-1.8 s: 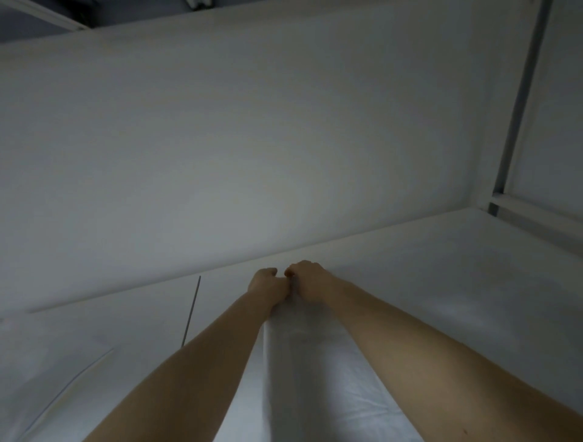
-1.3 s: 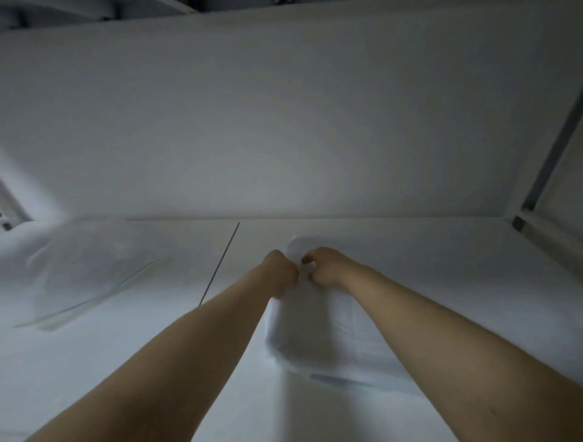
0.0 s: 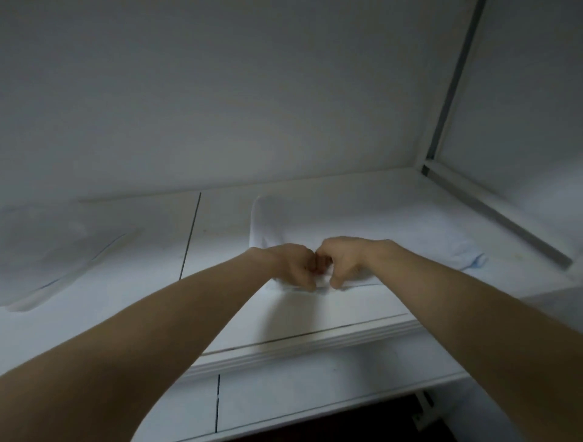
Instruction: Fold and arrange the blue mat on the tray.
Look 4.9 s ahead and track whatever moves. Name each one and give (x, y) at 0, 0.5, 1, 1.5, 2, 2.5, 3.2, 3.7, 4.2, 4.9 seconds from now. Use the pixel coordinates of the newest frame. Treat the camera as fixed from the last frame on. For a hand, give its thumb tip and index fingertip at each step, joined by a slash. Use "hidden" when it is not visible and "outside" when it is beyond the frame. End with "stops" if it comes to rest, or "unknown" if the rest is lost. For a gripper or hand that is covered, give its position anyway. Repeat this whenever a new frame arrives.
white mat with blue backing: (355, 230) (356, 227) (354, 231) (356, 229) (357, 236) (356, 242) (348, 241) (351, 236) (349, 234) (356, 232)
left hand: (313, 285)/(314, 272) (305, 272)/(308, 259) (310, 281)/(306, 280) (295, 256)/(293, 249) (311, 232)/(284, 219) (319, 213)/(313, 207) (311, 211)/(277, 202) (326, 223)/(302, 211) (315, 234)/(279, 224) (339, 275)/(340, 276)
right hand: (335, 289)/(322, 275) (339, 278)/(333, 269) (341, 289)/(333, 280) (306, 256)/(297, 245) (337, 228)/(336, 215) (322, 213)/(318, 208) (363, 206)/(374, 193) (341, 225)/(341, 210) (386, 228)/(399, 214) (367, 276)/(367, 274)

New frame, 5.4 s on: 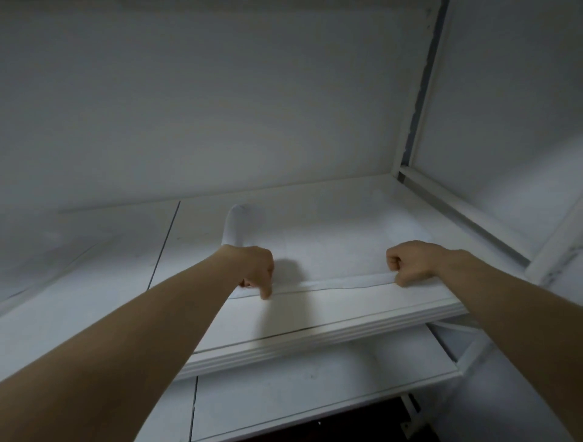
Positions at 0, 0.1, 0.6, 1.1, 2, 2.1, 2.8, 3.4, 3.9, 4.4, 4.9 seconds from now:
left hand: (268, 301)/(260, 291) (267, 301)/(260, 290) (260, 295)/(255, 282) (357, 257)/(343, 249) (435, 270)/(417, 246) (434, 270)/(417, 255) (415, 251)/(403, 226) (405, 238)/(387, 212) (402, 232)/(385, 203) (396, 229)/(380, 201) (356, 205)/(349, 197)
right hand: (401, 280)/(397, 274) (406, 276)/(399, 271) (422, 269)/(414, 266) (439, 231)/(438, 240) (419, 243)/(419, 242) (416, 249)/(419, 248) (393, 220)/(407, 225) (388, 203)/(396, 206) (380, 198)/(391, 201) (381, 189)/(386, 193) (359, 186)/(356, 178)

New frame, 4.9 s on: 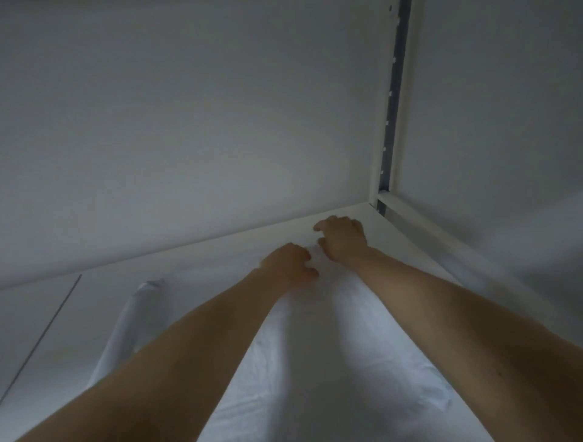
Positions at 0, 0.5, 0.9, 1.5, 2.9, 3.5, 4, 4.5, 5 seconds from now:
white mat with blue backing: (264, 333) (265, 334) (267, 335) (275, 324) (284, 347) (278, 362) (243, 379) (223, 381) (237, 370)
left hand: (317, 269)/(310, 253) (277, 281)/(265, 268) (228, 289)/(217, 279) (151, 290)/(158, 277) (99, 418)/(83, 435) outside outside/(77, 440) outside outside
right hand: (322, 235)/(318, 222) (287, 250)/(284, 244) (249, 260)/(253, 254) (197, 272)/(194, 262) (120, 352)/(93, 339) (104, 420)/(98, 375) outside/(105, 440) outside outside/(337, 431)

